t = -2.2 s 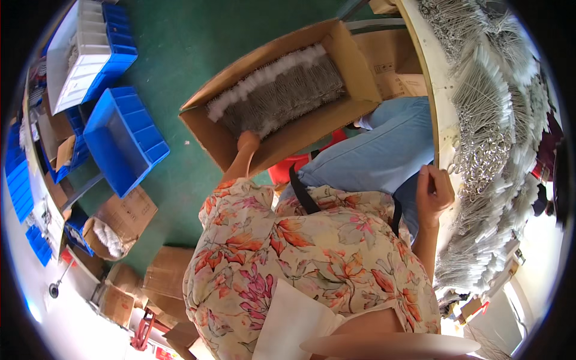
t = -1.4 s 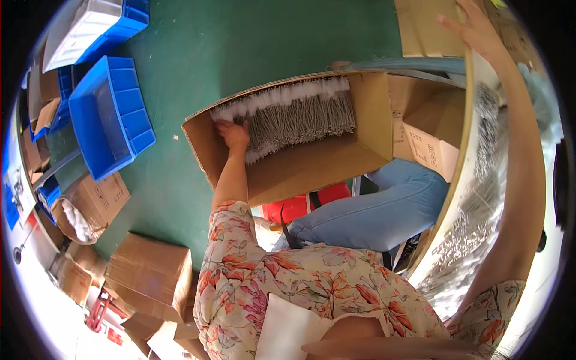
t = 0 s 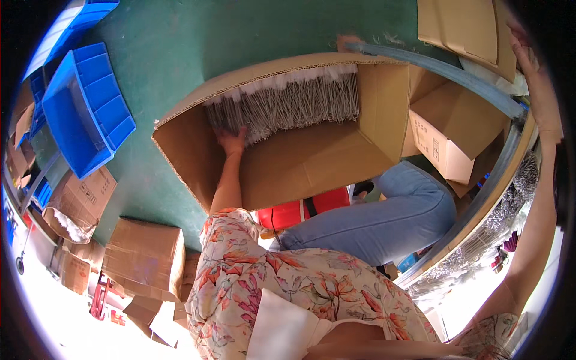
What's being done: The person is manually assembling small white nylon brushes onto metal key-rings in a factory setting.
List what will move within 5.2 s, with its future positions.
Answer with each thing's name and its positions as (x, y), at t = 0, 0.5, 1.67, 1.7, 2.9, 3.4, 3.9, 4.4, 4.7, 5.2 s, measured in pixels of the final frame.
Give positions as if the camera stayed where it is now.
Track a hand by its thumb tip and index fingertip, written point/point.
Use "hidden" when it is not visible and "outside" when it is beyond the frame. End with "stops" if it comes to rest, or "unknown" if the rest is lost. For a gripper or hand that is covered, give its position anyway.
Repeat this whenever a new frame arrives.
bunch of white nylon brushes: hidden hidden hidden hidden (491, 256) (500, 238) (522, 241) (529, 233) (523, 228) (510, 260)
left hand: (245, 126)/(217, 126) (242, 128)/(224, 127) (348, 99)/(351, 92) (353, 102)/(356, 95) (469, 153)/(472, 127) (512, 202)/(511, 205) (518, 205)/(521, 207) (536, 198)/(536, 191) (524, 192)/(525, 187) (522, 225)/(520, 226)

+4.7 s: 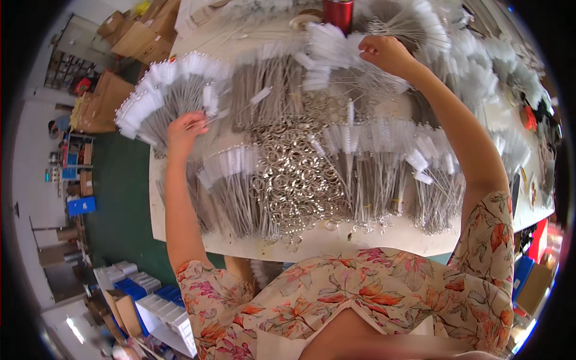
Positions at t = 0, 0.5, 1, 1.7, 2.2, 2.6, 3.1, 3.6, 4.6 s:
bunch of white nylon brushes: (205, 110) (223, 114) (231, 111) (196, 104) (253, 110) (301, 119) (257, 109) (266, 114) (209, 94)
left hand: (203, 122)/(202, 115) (206, 113)/(210, 113) (226, 130)/(219, 128) (194, 106)/(194, 104) (232, 113)/(237, 107) (253, 118)/(255, 118) (233, 119)/(233, 121) (254, 135)/(254, 127) (208, 98)/(197, 103)
right hand: (365, 53)/(364, 48) (391, 16)/(384, 16) (448, 76)/(457, 77) (452, 70)/(459, 72) (454, 76)/(459, 74) (447, 72)/(452, 72) (429, 79)/(432, 76) (303, 119)/(298, 104) (489, 55)/(486, 56)

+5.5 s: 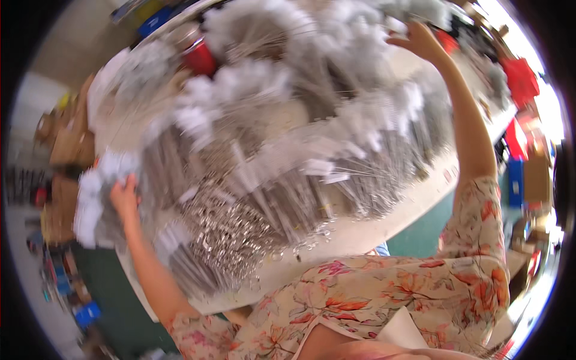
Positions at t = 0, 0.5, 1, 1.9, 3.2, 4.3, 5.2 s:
bunch of white nylon brushes: (128, 176) (119, 180) (131, 157) (174, 189) (297, 296) (281, 259) (258, 304)
metal key ring: hidden hidden hidden hidden hidden (236, 243) (251, 299)
left hand: (132, 174)/(133, 178) (121, 183)/(114, 181) (140, 162)/(140, 164) (183, 204)/(193, 195) (308, 312)/(288, 272) (234, 242)/(235, 242) (252, 303)/(238, 301)
right hand: (390, 39)/(410, 39) (382, 40)/(391, 38) (399, 11)/(406, 10) (277, 195)/(266, 204) (301, 291)/(300, 290) (284, 260)/(281, 256) (259, 305)/(256, 301)

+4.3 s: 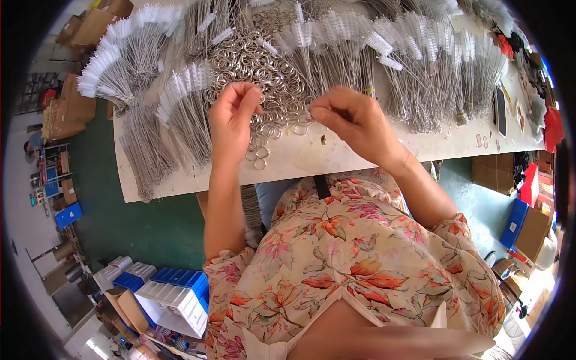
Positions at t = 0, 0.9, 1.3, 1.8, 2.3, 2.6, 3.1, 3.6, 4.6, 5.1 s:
bunch of white nylon brushes: (315, 112) (287, 130) (284, 146) (321, 140) (362, 146) (356, 137) (354, 137) (358, 139) (342, 141) (342, 141)
metal key ring: (259, 97) (270, 134) (268, 140) (267, 139) (306, 149) (297, 151) (297, 152) (297, 153) (291, 155) (291, 155)
bunch of white nylon brushes: hidden hidden hidden hidden hidden hidden hidden (162, 122) (132, 100) (144, 124)
left hand: (258, 91)/(258, 95) (266, 146)/(253, 123) (262, 146)/(257, 120) (258, 146)/(257, 120) (175, 125)/(174, 120) (157, 128)/(149, 134) (148, 135)/(147, 142) (170, 121)/(169, 124) (148, 102)/(150, 100) (160, 136)/(167, 124)
right hand: (318, 114)/(313, 113) (282, 135)/(275, 138) (280, 144)/(280, 146) (284, 131)/(276, 124) (327, 154)/(312, 149) (320, 156)/(306, 151) (316, 153)/(307, 150) (319, 153)/(311, 148) (319, 36)/(323, 39) (435, 70)/(436, 68)

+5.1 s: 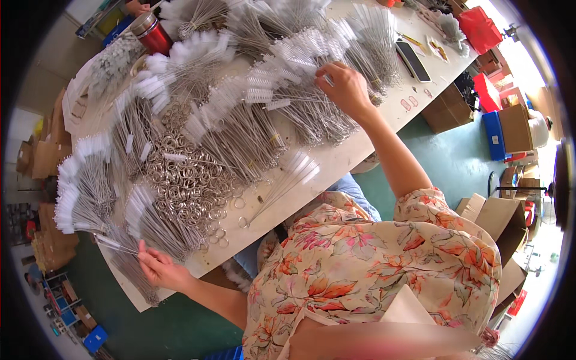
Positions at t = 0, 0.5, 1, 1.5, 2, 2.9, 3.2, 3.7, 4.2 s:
bunch of white nylon brushes: (282, 187) (282, 187) (282, 187) (282, 187) (282, 187) (282, 187) (281, 186) (235, 219) (228, 227)
metal key ring: (243, 222) (243, 222) (243, 222) (243, 222) hidden hidden (241, 219) (208, 237) (198, 248)
bunch of white nylon brushes: (124, 249) (125, 262) (134, 243) (149, 185) (244, 224) (305, 179) (342, 167) (258, 214) (209, 222)
left hand: (140, 254)/(141, 242) (144, 264)/(144, 251) (152, 254)/(156, 242) (192, 202)/(183, 184) (236, 194)/(223, 187) (258, 229)/(244, 222) (241, 221)/(237, 225) (206, 240)/(201, 228) (198, 249)/(176, 238)
right hand: (321, 79)/(322, 76) outside (364, 33)/(366, 29) (261, 43)/(247, 59) (214, 162)/(204, 174) (290, 197)/(293, 197) (311, 186)/(309, 183) (235, 234)/(235, 233) (213, 226)/(208, 226)

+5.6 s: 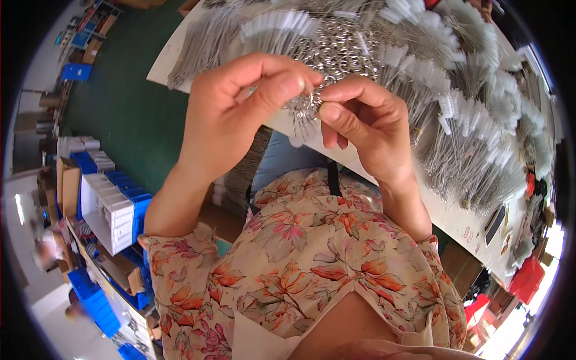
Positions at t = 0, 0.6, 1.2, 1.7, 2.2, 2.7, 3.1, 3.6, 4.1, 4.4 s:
bunch of white nylon brushes: (304, 115) (204, 155) (249, 151) hidden hidden hidden hidden hidden hidden hidden
metal key ring: (311, 97) (229, 151) hidden hidden hidden hidden hidden hidden hidden hidden
bunch of white nylon brushes: hidden hidden hidden hidden outside outside outside (223, 13) (233, 36) (242, 36)
bunch of white nylon brushes: hidden hidden hidden hidden hidden hidden (427, 28) (491, 43) (469, 66) (488, 58)
left hand: (295, 80)/(307, 84) (230, 155)/(229, 156) (270, 155)/(268, 154) (230, 20)/(239, 21) outside (332, 9)/(324, 6) outside (219, 30)/(234, 34) (231, 54)/(246, 58) (237, 53)/(251, 55)
right hand: (322, 115)/(315, 106) (302, 151)/(302, 149) (305, 157)/(303, 154) (340, 126)/(338, 121) (419, 120)/(419, 117) (430, 49)/(430, 51) (430, 38)/(432, 37) (488, 48)/(490, 53) (469, 75)/(470, 76) (488, 66)/(486, 70)

